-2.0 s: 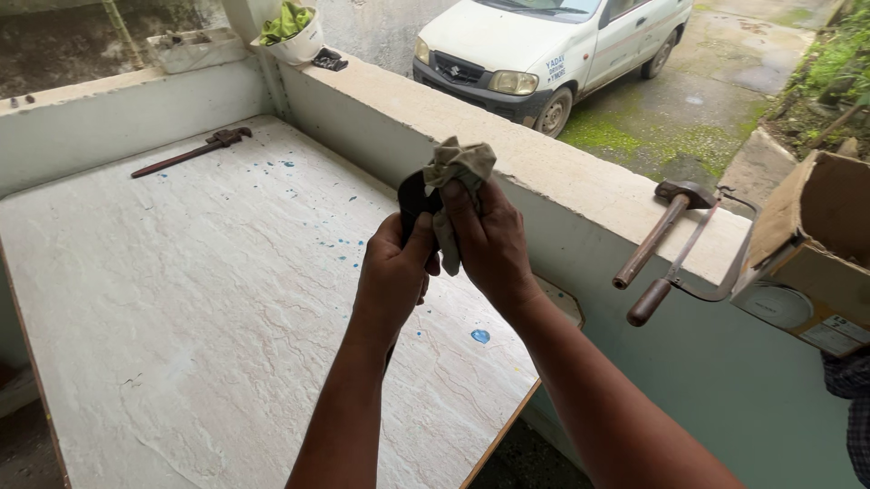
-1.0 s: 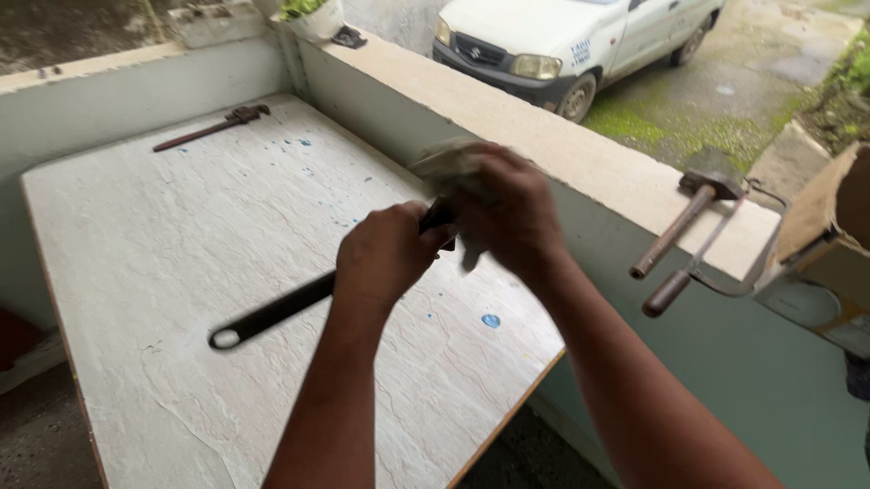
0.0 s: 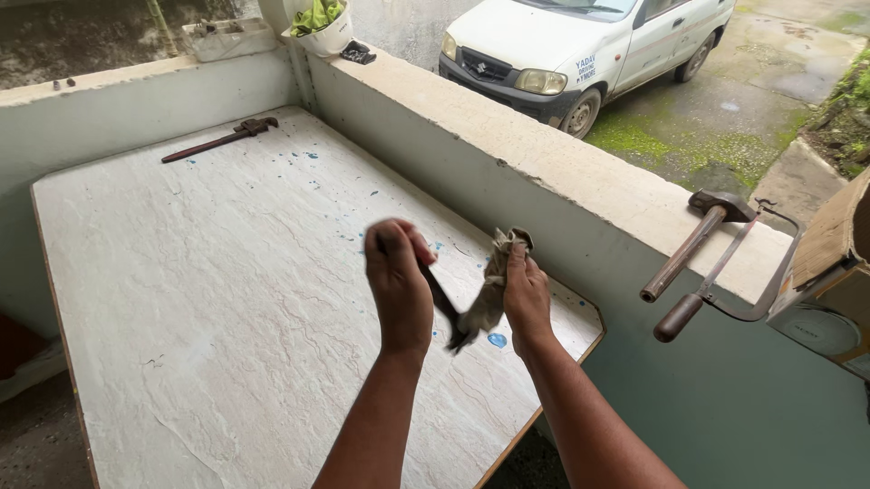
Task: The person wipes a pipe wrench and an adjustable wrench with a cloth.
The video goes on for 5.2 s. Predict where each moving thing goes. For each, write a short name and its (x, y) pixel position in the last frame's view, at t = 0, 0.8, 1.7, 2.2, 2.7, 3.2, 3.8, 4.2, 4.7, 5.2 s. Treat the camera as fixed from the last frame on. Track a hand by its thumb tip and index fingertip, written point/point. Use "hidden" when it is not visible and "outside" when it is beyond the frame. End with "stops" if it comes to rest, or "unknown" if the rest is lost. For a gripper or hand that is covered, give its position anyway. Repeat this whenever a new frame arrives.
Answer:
black adjustable wrench: (435, 289) (400, 273) (412, 268) (482, 266) (493, 258) (452, 263) (433, 291) (421, 295) (453, 297) (425, 262)
grey-beige cloth: (495, 278) (422, 284) (436, 292) (488, 271) (514, 262) (508, 261) (466, 296) (437, 284) (491, 297) (464, 259)
left hand: (388, 223)/(412, 228) (345, 230)/(386, 246) (366, 213)/(408, 233) (441, 220)/(427, 207) (354, 277)/(376, 266) (387, 240)/(375, 227) (402, 243)/(407, 238) (391, 247)/(394, 240) (399, 241)/(400, 234) (371, 199)/(365, 192)
right hand: (515, 240)/(495, 256) (442, 289)/(437, 268) (441, 306)/(441, 286) (478, 248)/(484, 246) (542, 220)/(538, 229) (516, 242)/(523, 231) (470, 248)/(481, 241) (416, 317)/(437, 254) (457, 314)/(483, 292) (438, 277)/(458, 255)

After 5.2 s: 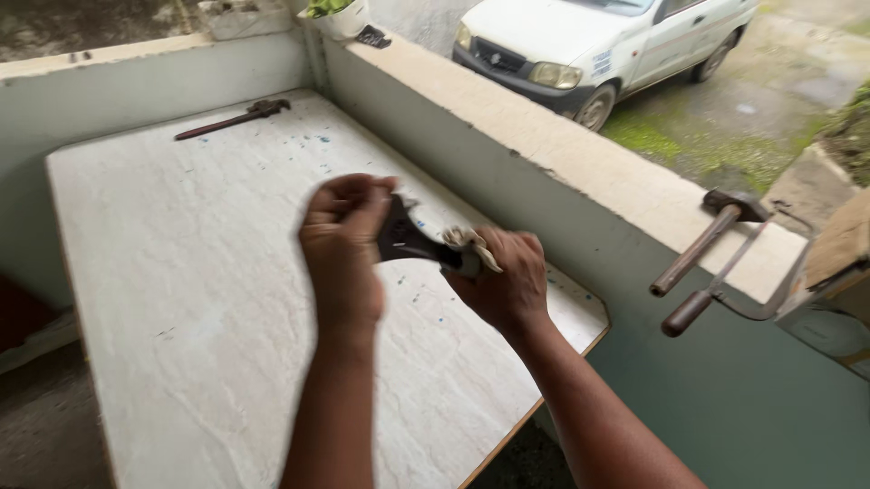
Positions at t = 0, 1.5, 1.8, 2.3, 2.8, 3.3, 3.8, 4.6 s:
black adjustable wrench: (432, 250) (392, 248) (389, 175) (397, 183) (438, 270) (438, 276) (438, 278) (455, 264)
grey-beige cloth: (470, 250) (485, 281) (488, 266) (522, 282) (484, 239) (553, 219) (503, 239) (519, 220)
left hand: (382, 184)/(377, 177) (264, 183)/(317, 164) (370, 188)/(421, 177) (395, 184)/(423, 208) (458, 262)/(442, 284) (455, 277)/(446, 287) (458, 274)/(449, 284) (462, 264)/(458, 295)
right hand: (443, 267)/(464, 245) (450, 308)/(461, 276) (448, 272)/(454, 262) (551, 244)/(538, 250) (477, 245)/(479, 209) (555, 224)/(563, 192) (514, 240)/(512, 209) (536, 223)/(550, 191)

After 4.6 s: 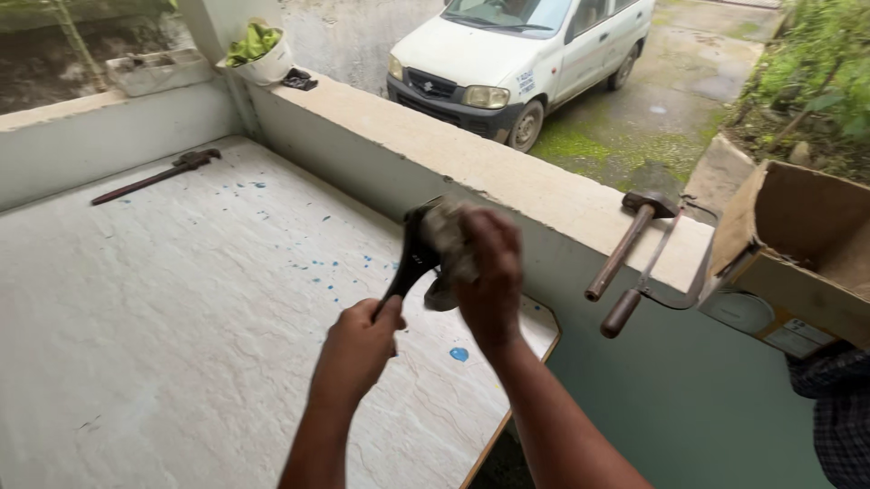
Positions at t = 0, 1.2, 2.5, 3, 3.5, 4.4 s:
black adjustable wrench: (391, 296) (405, 322) (352, 346) (303, 392) (140, 458) outside
grey-beige cloth: (446, 244) (447, 280) (417, 317) (394, 347) outside outside
left hand: (397, 297)/(400, 327) (397, 290)/(414, 334) (348, 325)/(357, 371) (303, 371)/(329, 386) (131, 446)/(169, 414) outside
right hand: (463, 245)/(471, 212) (457, 242)/(433, 267) (392, 287)/(395, 299) (412, 324)/(387, 336) (260, 482)/outside outside

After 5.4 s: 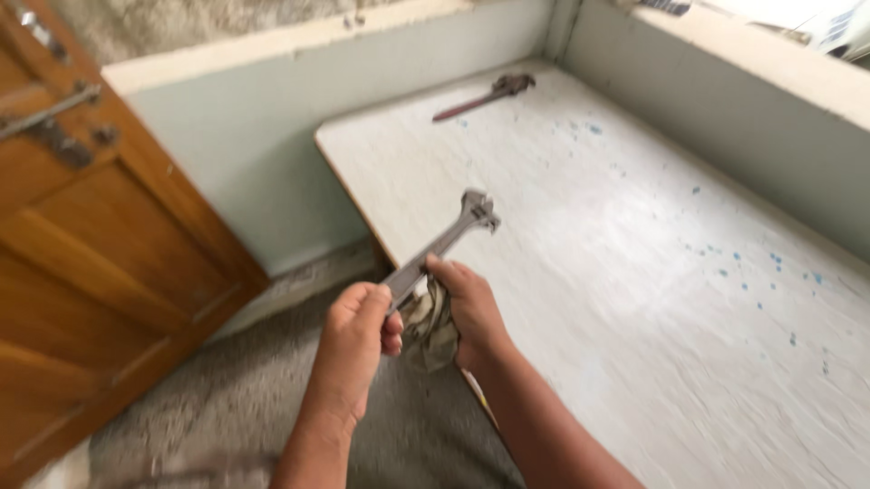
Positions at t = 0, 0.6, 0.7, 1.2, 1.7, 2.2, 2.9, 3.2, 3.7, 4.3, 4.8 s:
black adjustable wrench: (424, 258) (431, 174) (431, 177) (481, 148) (492, 150) (511, 144) (515, 142) (516, 149) (511, 150) (511, 153) (509, 143)
grey-beige cloth: (430, 323) (419, 230) (414, 230) (469, 191) (483, 190) (493, 184) (491, 178) (494, 177) (495, 178) (491, 180) (489, 183)
left hand: (380, 287)/(394, 307) (405, 176)/(409, 194) (409, 171)/(410, 189) (463, 153)/(465, 165) (471, 162)/(474, 171) (493, 158)/(494, 162) (489, 177)/(485, 166) (487, 189)/(483, 181) (485, 191)/(485, 178) (487, 196)/(488, 183) (486, 173)/(485, 163)
right hand: (434, 259)/(426, 272) (432, 175)/(426, 191) (429, 176)/(424, 190) (478, 151)/(473, 160) (486, 158)/(482, 164) (502, 157)/(500, 162) (505, 149)/(522, 151) (501, 150)/(522, 145) (496, 154)/(517, 146) (496, 158)/(515, 151) (494, 158)/(517, 154)

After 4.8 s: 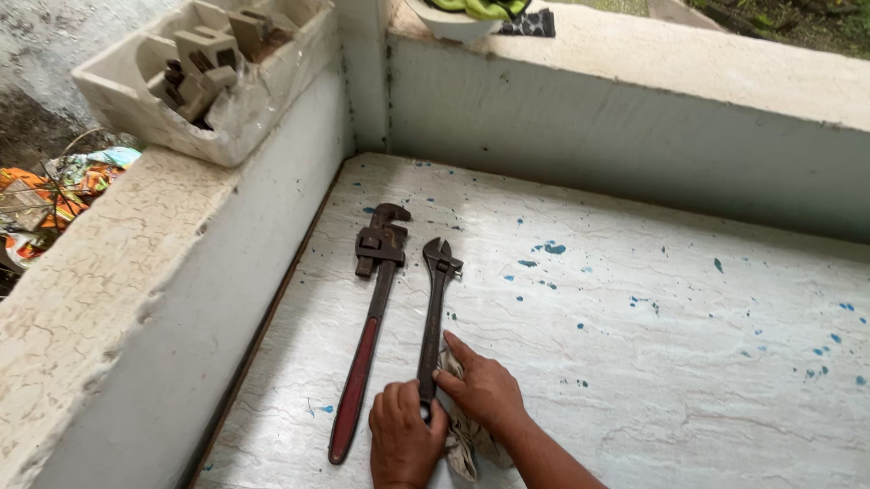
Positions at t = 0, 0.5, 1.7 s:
grey-beige cloth: (462, 428) (460, 434) (495, 403)
left hand: (435, 405)/(416, 386) (432, 398)/(408, 373) (443, 387)/(412, 368)
right hand: (435, 376)/(449, 332) (433, 384)/(449, 336) (495, 354)/(521, 332)

